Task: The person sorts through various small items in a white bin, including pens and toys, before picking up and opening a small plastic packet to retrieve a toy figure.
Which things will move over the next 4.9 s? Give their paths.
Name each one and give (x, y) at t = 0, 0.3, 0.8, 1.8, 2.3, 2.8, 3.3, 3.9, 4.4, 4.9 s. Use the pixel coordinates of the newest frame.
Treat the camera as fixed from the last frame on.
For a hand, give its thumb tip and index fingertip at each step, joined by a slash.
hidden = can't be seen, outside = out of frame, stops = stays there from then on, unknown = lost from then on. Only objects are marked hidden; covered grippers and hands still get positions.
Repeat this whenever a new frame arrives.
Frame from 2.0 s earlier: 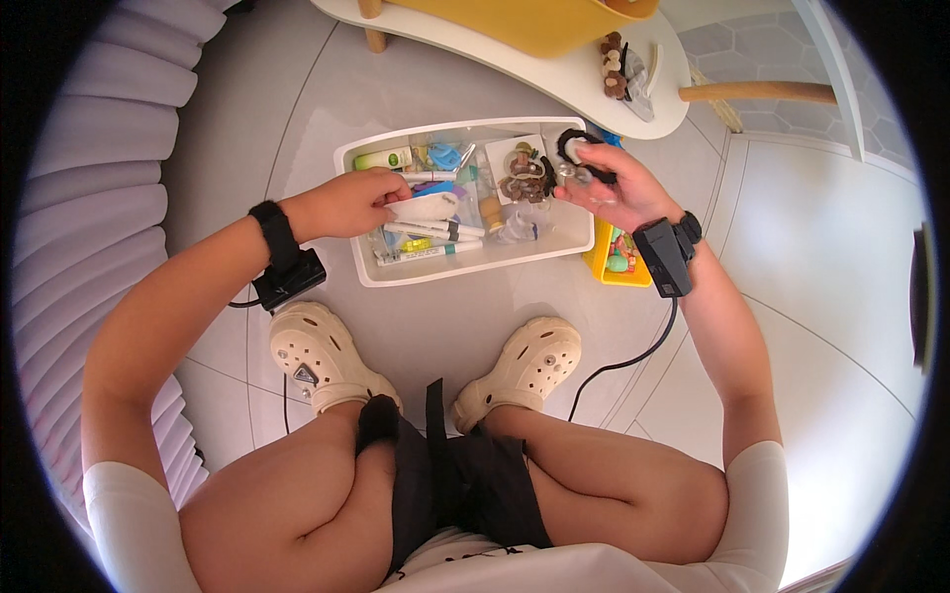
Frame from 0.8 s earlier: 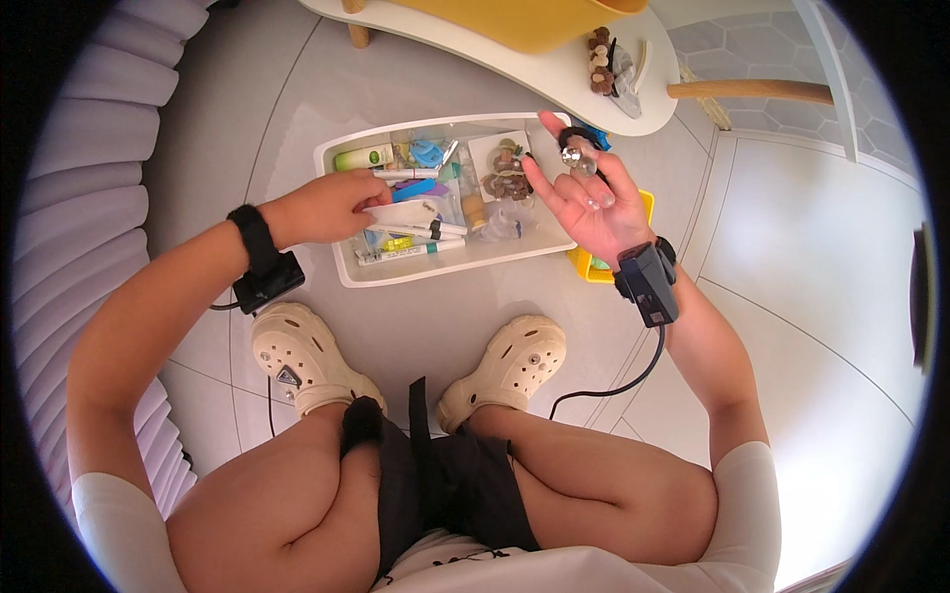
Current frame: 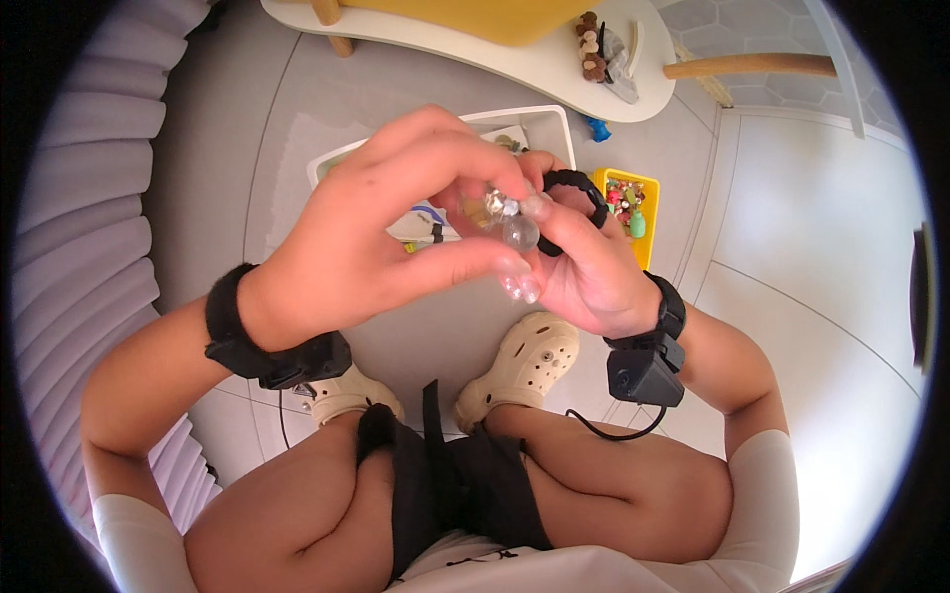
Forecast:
black hair tie with clear beads: (552, 211) (550, 218) (538, 221) (523, 225) (497, 229) (483, 229) (494, 219) (499, 204) (498, 221) (506, 215)
left hand: (490, 260)/(512, 189) (472, 243)/(503, 190) (468, 224)/(504, 176) (475, 253)/(495, 183) (451, 218)/(474, 180) (436, 225)/(457, 196) (436, 242)/(459, 194) (445, 257)/(468, 214) (448, 259)/(472, 221) (419, 252)/(434, 233)
right hand: (530, 192)/(522, 189) (541, 219)/(531, 202) (541, 208)/(506, 208) (533, 194)/(471, 208) (514, 202)/(468, 193) (506, 223)/(467, 196) (510, 222)/(478, 192) (502, 193)/(476, 165) (485, 211)/(464, 202) (497, 201)/(473, 198)

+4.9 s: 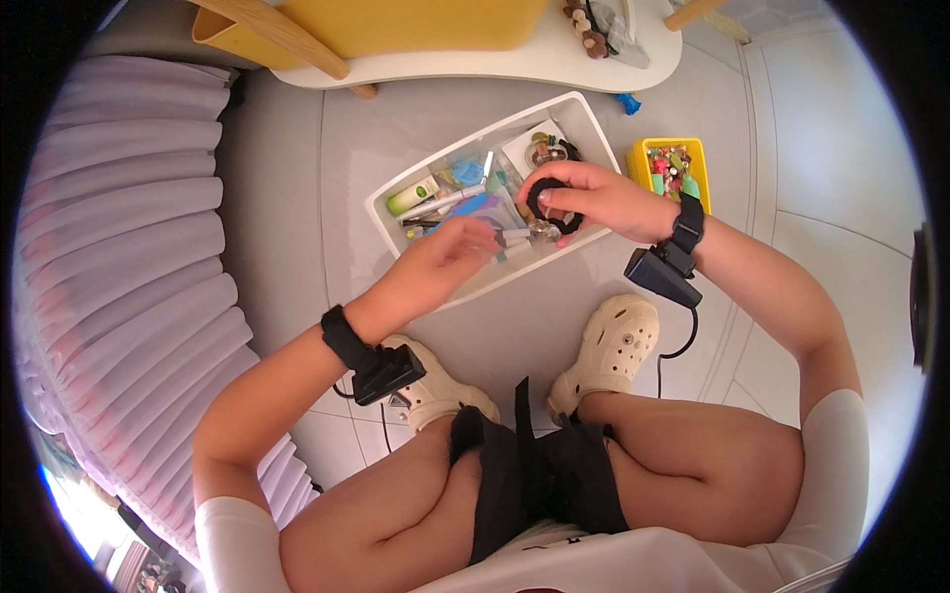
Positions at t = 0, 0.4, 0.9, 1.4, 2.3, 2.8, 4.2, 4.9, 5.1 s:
flat white oval item: hidden (480, 233) (480, 233) (491, 232) (488, 230) (535, 185) (521, 171) stops
blue plastic comb: (468, 206) (468, 206) (468, 206) (474, 207) (466, 210) (459, 221) (465, 232) (492, 251) (493, 252)
slim black pen: (422, 222) hidden hidden hidden hidden hidden (458, 222) (446, 221) (446, 221)
left hand: (481, 259)/(492, 239) (450, 262)/(458, 235) (439, 253)/(450, 220) (444, 248)/(458, 237) (473, 256)/(472, 235) (428, 240)/(432, 218) (436, 228)/(446, 213) (448, 268)/(451, 260) (451, 272)/(452, 263)
right hand: (539, 197)/(519, 200) (568, 191)/(553, 192) (580, 209)/(570, 203) (498, 240)/(499, 240) (510, 232)/(524, 222) (554, 186)/(561, 175) (501, 222)/(485, 216) (519, 256)/(512, 249) (524, 253)/(520, 248)

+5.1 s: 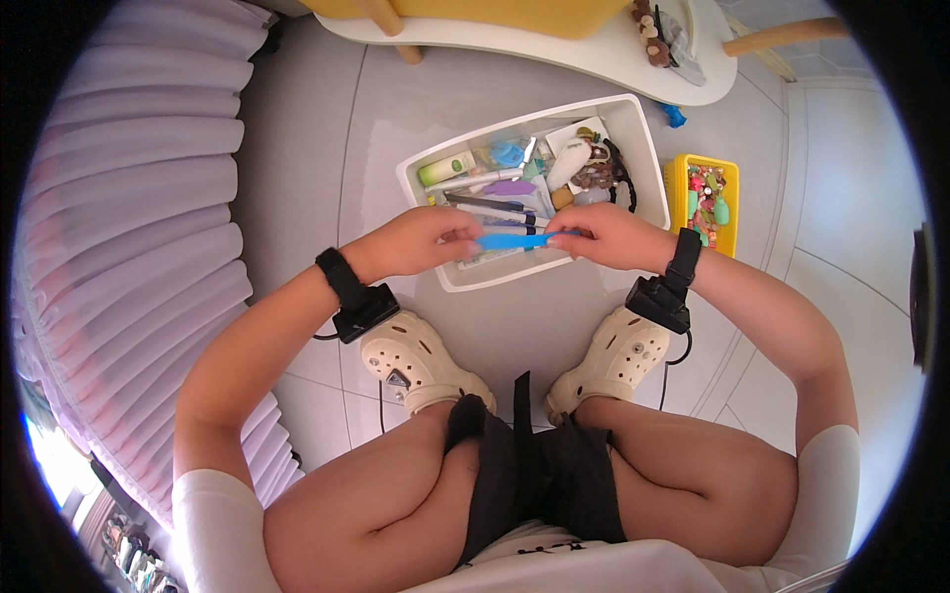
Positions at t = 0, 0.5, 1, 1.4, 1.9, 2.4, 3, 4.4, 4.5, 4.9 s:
blue plastic comb: (520, 240) (539, 214) (519, 192) (543, 201) (532, 207) (570, 161) (572, 145) stops
white pen: (502, 215) (502, 215) (502, 215) (502, 215) (502, 215) (485, 215) (484, 231) (502, 212) (500, 198) (500, 198)
slim black pen: (484, 202) (484, 202) (484, 202) (484, 202) (496, 208) (504, 219) (507, 230) (540, 212) (554, 173) (554, 173)
Deeyeo wet wipes pack: (503, 196) (503, 196) (503, 196) (503, 196) (503, 196) (503, 196) (503, 196) (503, 196) (503, 196) (491, 219)
left hand: (475, 253)/(475, 244) (463, 263)/(469, 243) (506, 287)/(514, 248) (497, 304)/(491, 257) (494, 253)/(474, 218) (478, 242)/(470, 205) (466, 272)/(481, 236) (517, 287)/(528, 249) (520, 289)/(531, 249) (539, 303)/(544, 260)
right hand: (553, 246)/(548, 240) (573, 218)/(571, 210) (557, 203)/(551, 188) (577, 204)/(573, 195) (566, 201)/(559, 192) (600, 156)/(600, 150) (519, 194)/(511, 178) (556, 169)/(572, 165) (553, 175)/(566, 169) (522, 227)/(501, 196)

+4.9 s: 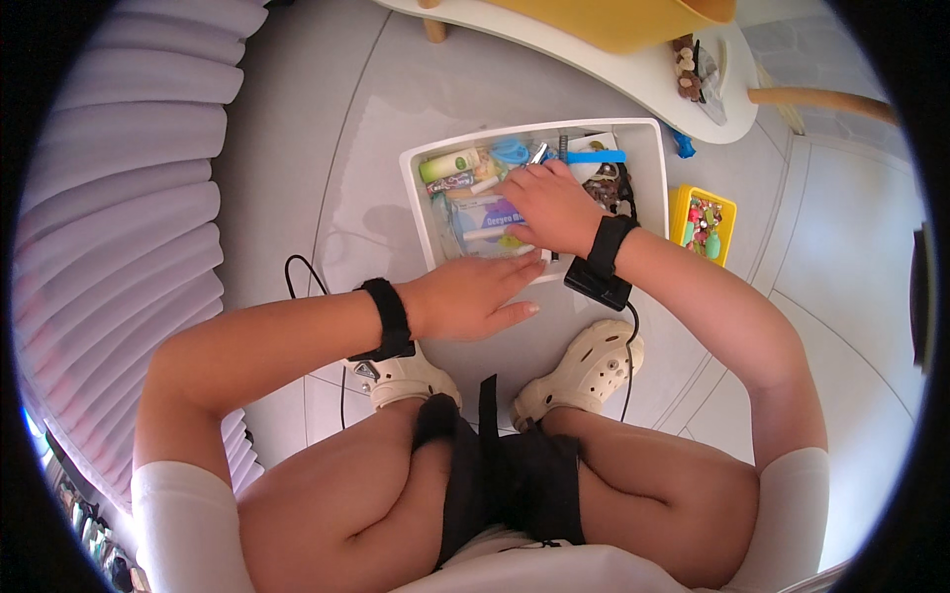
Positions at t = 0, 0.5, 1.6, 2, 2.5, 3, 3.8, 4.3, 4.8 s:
Deeyeo wet wipes pack: (494, 216) (500, 237) (499, 249) (508, 250) (519, 248) stops
light green tube: (448, 165) (448, 165) (448, 165) (459, 169) (492, 220) (490, 231) (492, 223) stops
white marker with black band: (531, 245) (548, 257) (557, 250) stops
left hand: (529, 310)/(537, 266) (449, 304)/(484, 284) (419, 250)/(444, 234) (449, 227)/(461, 194) (465, 266)/(488, 238) (463, 285)/(489, 254) (467, 278)/(488, 246) (479, 279)/(494, 249) (519, 207)/(513, 217)
right hand: (516, 227)/(501, 193) (543, 240)/(536, 220) (551, 253)/(529, 235) (545, 255)/(527, 234) (544, 238)/(531, 228) (533, 200)/(524, 191) (561, 189)/(557, 185) (562, 203)/(562, 197) (547, 243)/(540, 234)

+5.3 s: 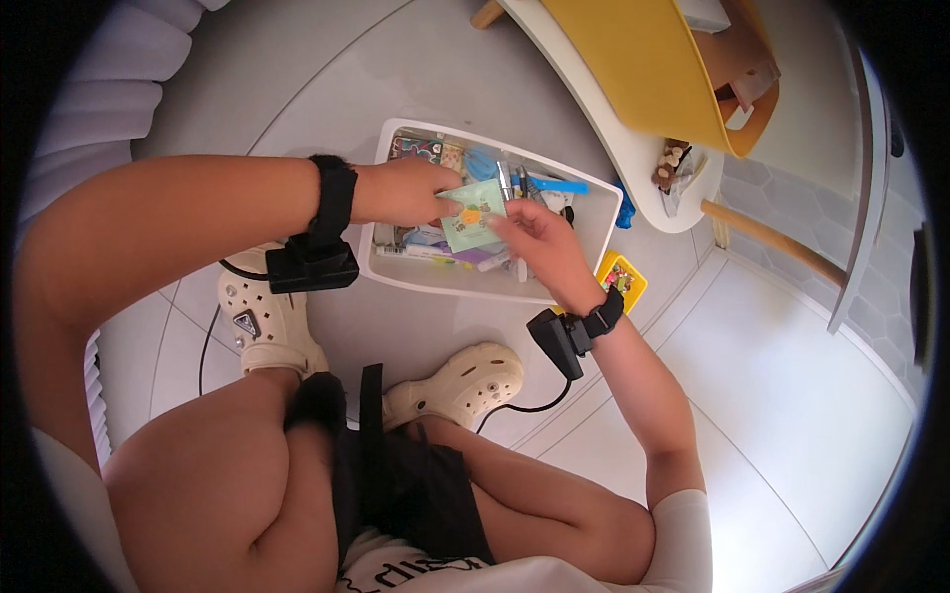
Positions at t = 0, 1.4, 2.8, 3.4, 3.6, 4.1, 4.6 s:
small mint green packet: (473, 215) (494, 207) (482, 188) (495, 184) stops
dark patterned card pack: (417, 150) (417, 150) (425, 165) (432, 160) (439, 161) (432, 198) (431, 158)
left hand: (455, 212)/(449, 209) (388, 256)/(434, 239) (406, 246)/(419, 190) (401, 229)/(408, 174) (394, 234)/(414, 172) (375, 266)/(401, 204) (392, 223)/(414, 165)
right hand: (494, 219)/(497, 209) (512, 208)/(508, 193) (490, 204)/(480, 179) (494, 217)/(485, 206) (499, 221)/(491, 208) (488, 195)/(478, 171) (484, 189)/(479, 168)

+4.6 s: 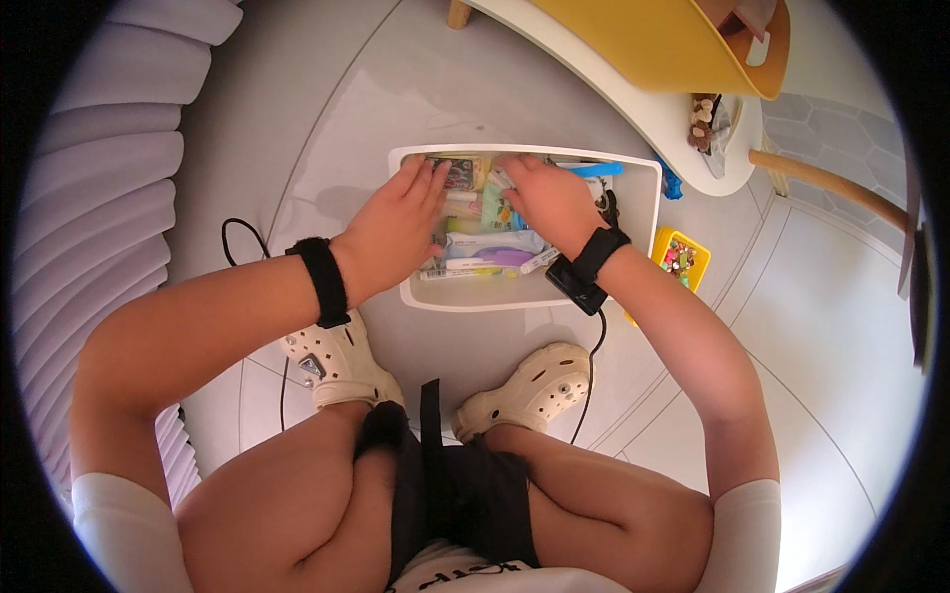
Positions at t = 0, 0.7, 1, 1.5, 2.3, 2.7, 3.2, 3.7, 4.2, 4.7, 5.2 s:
white pen: (567, 250) (567, 250) (567, 250) (567, 250) (560, 214) (580, 193) (575, 183) (584, 190) stops
slim black pen: hidden hidden hidden (572, 225) (565, 204) (588, 186) stops
Deeyeo wet wipes pack: (493, 251) (493, 251) (493, 251) (496, 244) (475, 218) (470, 234) (468, 234) (468, 234) (468, 234) (466, 220) (465, 225)
small white tube: (462, 196) (520, 190) (552, 223) (625, 235) hidden hidden hidden hidden hidden hidden hidden
left hand: (430, 246)/(438, 185) (426, 266)/(426, 219) (440, 272)/(453, 227) (445, 241)/(458, 224) (418, 192)/(438, 179) (409, 210)/(425, 206) (413, 212)/(430, 206) (417, 212)/(426, 207) (415, 213)/(426, 206) (404, 199)/(413, 198) (405, 204)/(412, 204)
right hand: (517, 191)/(506, 170) (521, 200)/(519, 184) (557, 231)/(546, 217) (621, 243)/(616, 227) (571, 249)/(561, 234) (598, 230)/(598, 222) (584, 230)/(595, 217) (608, 228)/(605, 224) (589, 243)/(588, 230) (543, 233)/(553, 230) (529, 234)/(534, 236)

